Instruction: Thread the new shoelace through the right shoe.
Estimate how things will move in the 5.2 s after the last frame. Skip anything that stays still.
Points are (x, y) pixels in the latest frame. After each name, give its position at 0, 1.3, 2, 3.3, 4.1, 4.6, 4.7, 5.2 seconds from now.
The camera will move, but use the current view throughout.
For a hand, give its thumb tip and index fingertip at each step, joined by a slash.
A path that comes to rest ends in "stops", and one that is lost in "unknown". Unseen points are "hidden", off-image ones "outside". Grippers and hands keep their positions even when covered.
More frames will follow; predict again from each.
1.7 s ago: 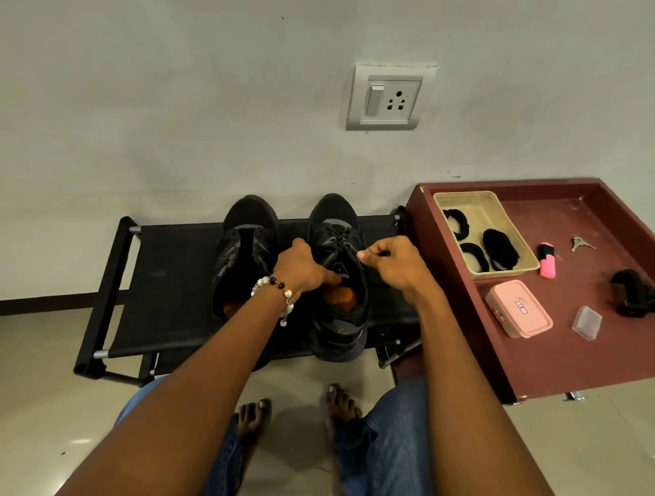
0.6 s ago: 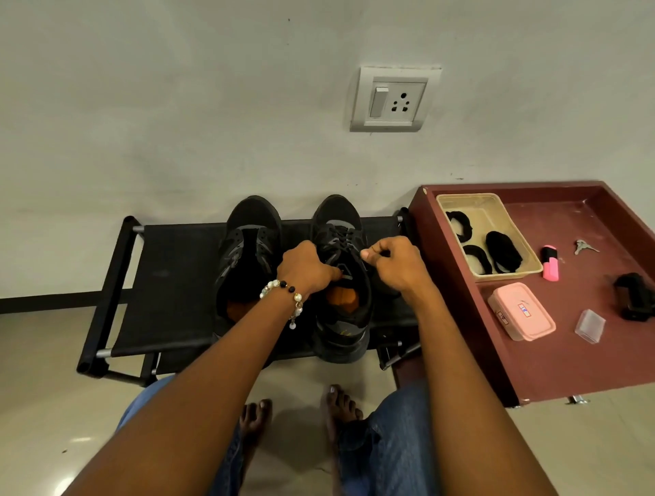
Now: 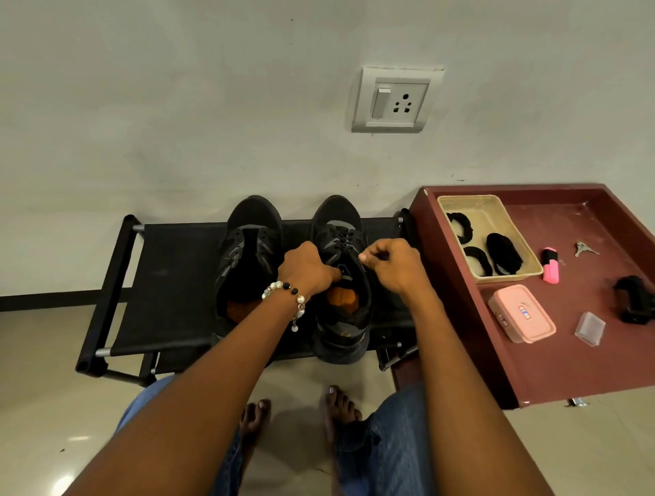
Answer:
black shoelace: (346, 248) (336, 251) (334, 252) (335, 248) (333, 242) (332, 209) (336, 194) (349, 175)
left hand: (346, 271)/(321, 258) (335, 259)/(331, 253) (331, 258)/(329, 254) (323, 244)/(315, 262) (315, 226)/(323, 233) (326, 113)/(330, 117) (339, 62)/(341, 70) outside
right hand: (360, 256)/(361, 261) (343, 256)/(343, 247) (342, 259)/(337, 259) (335, 266)/(343, 251) (348, 272)/(342, 255) (330, 284)/(361, 249) (323, 289)/(359, 261) (307, 285)/(366, 258)

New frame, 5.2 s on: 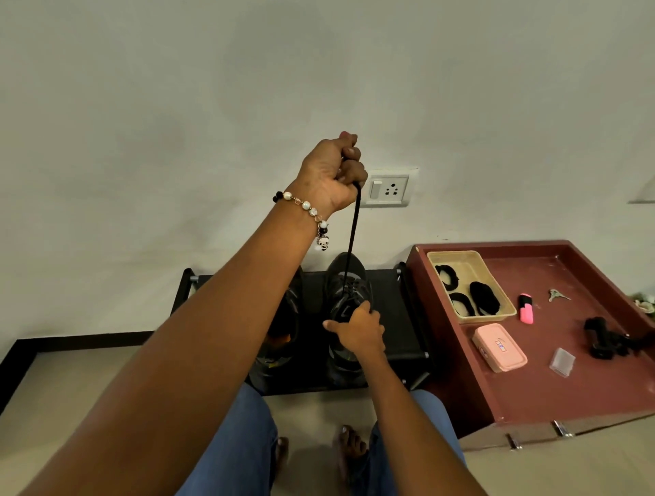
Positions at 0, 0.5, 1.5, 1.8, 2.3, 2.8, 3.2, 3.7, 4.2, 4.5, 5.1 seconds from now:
black shoelace: (352, 243) (321, 272) (350, 243) (343, 277) (331, 297) (348, 288) (365, 272) (363, 275) (346, 275) (347, 290) (358, 300)
left hand: (355, 142)/(357, 143) (299, 256)/(281, 237) (359, 159)/(356, 180) (344, 245)/(322, 264) (312, 300)/(318, 299) (328, 284)/(334, 277) (342, 264)/(347, 268) (345, 257)/(349, 266) (326, 240)/(334, 224) (308, 223)/(314, 218) (354, 299)/(356, 303)
right hand: (324, 320)/(369, 301) (325, 322)/(369, 302) (329, 322)/(369, 304) (364, 300)/(359, 294) (333, 295)/(338, 291) (355, 272)/(352, 264) (385, 245)/(378, 234) (379, 252)/(384, 241) (372, 283)/(377, 284) (346, 317)/(360, 304) (358, 309)/(359, 305)

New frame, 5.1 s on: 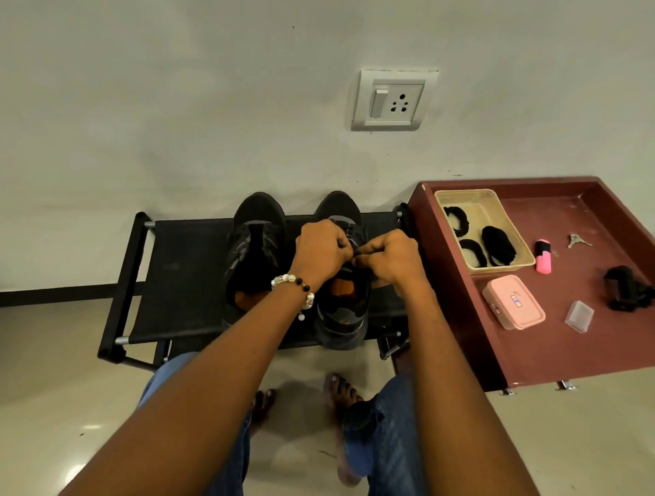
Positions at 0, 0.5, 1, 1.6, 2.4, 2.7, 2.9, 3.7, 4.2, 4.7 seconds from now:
right hand: (353, 261)/(353, 256) (357, 261)/(357, 253) (357, 264)/(358, 254) (358, 264)/(362, 255) (362, 263)/(363, 255) (366, 255)/(360, 255) (364, 255)/(361, 254) (356, 267)/(361, 258) (361, 264)/(363, 256) (363, 262)/(363, 256)

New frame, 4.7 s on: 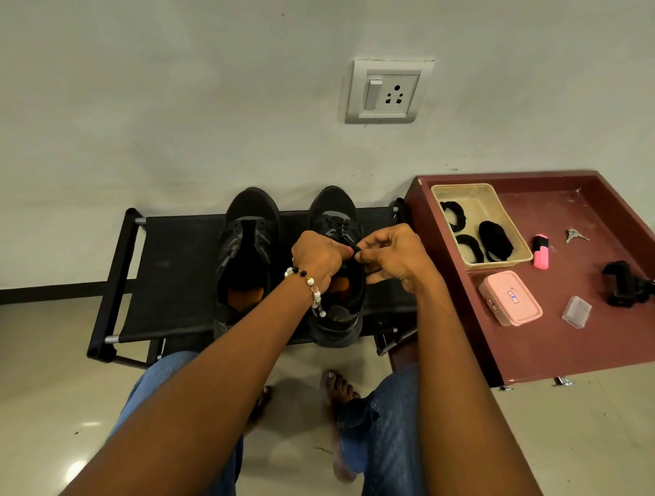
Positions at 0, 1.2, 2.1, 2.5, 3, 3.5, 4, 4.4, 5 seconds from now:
black shoelace: (350, 245) (347, 242) (378, 203) (389, 190) (380, 184) (385, 191) (343, 240) stops
left hand: (354, 248)/(342, 251) (337, 269)/(310, 243) (368, 294)/(358, 304) (355, 293)/(344, 297) (363, 292)/(347, 286) (374, 281)/(346, 285) (325, 249)/(327, 238) (323, 239)/(319, 249) (307, 242)/(299, 250)
right hand: (357, 258)/(357, 252) (363, 251)/(365, 241) (400, 143)/(391, 138) (417, 121)/(410, 111) (405, 115)/(392, 105) (401, 138)/(394, 142) (365, 247)/(365, 227) (356, 249)/(357, 256) (366, 251)/(370, 261)

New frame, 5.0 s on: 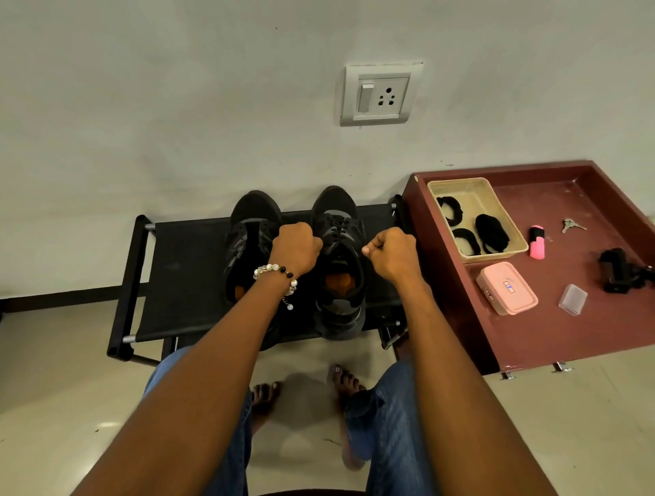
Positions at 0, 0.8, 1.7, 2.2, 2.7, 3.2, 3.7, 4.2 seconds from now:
black shoelace: (342, 240) (341, 230) (364, 107) (372, 92) (368, 87) (371, 91) (363, 93) (360, 112)
left hand: (309, 241)/(301, 249) (323, 197)/(324, 203) outside outside outside outside outside outside
right hand: (365, 247)/(370, 257) (362, 207)/(360, 213) (408, 2)/outside outside outside outside outside (378, 14)/outside

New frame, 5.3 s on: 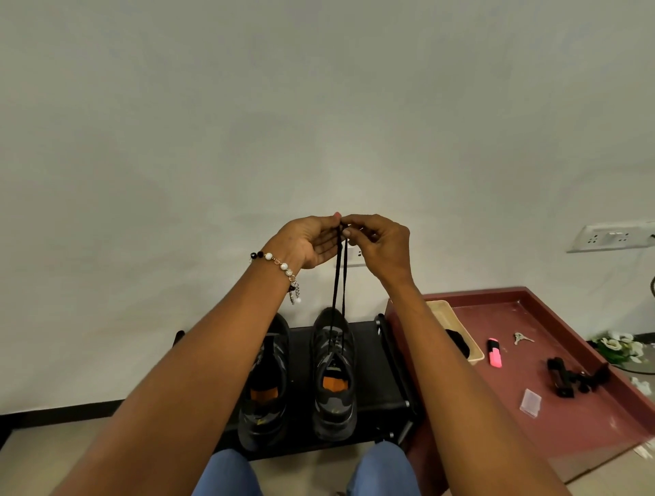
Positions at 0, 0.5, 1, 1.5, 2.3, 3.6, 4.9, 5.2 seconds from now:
black shoelace: (340, 274) (342, 267) (338, 289) (342, 307) (333, 351) (335, 355) (336, 338) (333, 342)
left hand: (344, 218)/(341, 225) (342, 212)/(340, 220) (303, 243)/(311, 244) (298, 286)/(306, 291) (289, 345)/(279, 355) (324, 357)/(324, 351) (323, 331)/(332, 325) (327, 331)/(319, 329)
right hand: (348, 231)/(346, 219) (355, 224)/(354, 216) (380, 255)/(374, 256) (385, 304)/(381, 305) (383, 355)/(388, 360) (340, 365)/(342, 361) (348, 330)/(341, 321) (345, 333)/(348, 329)

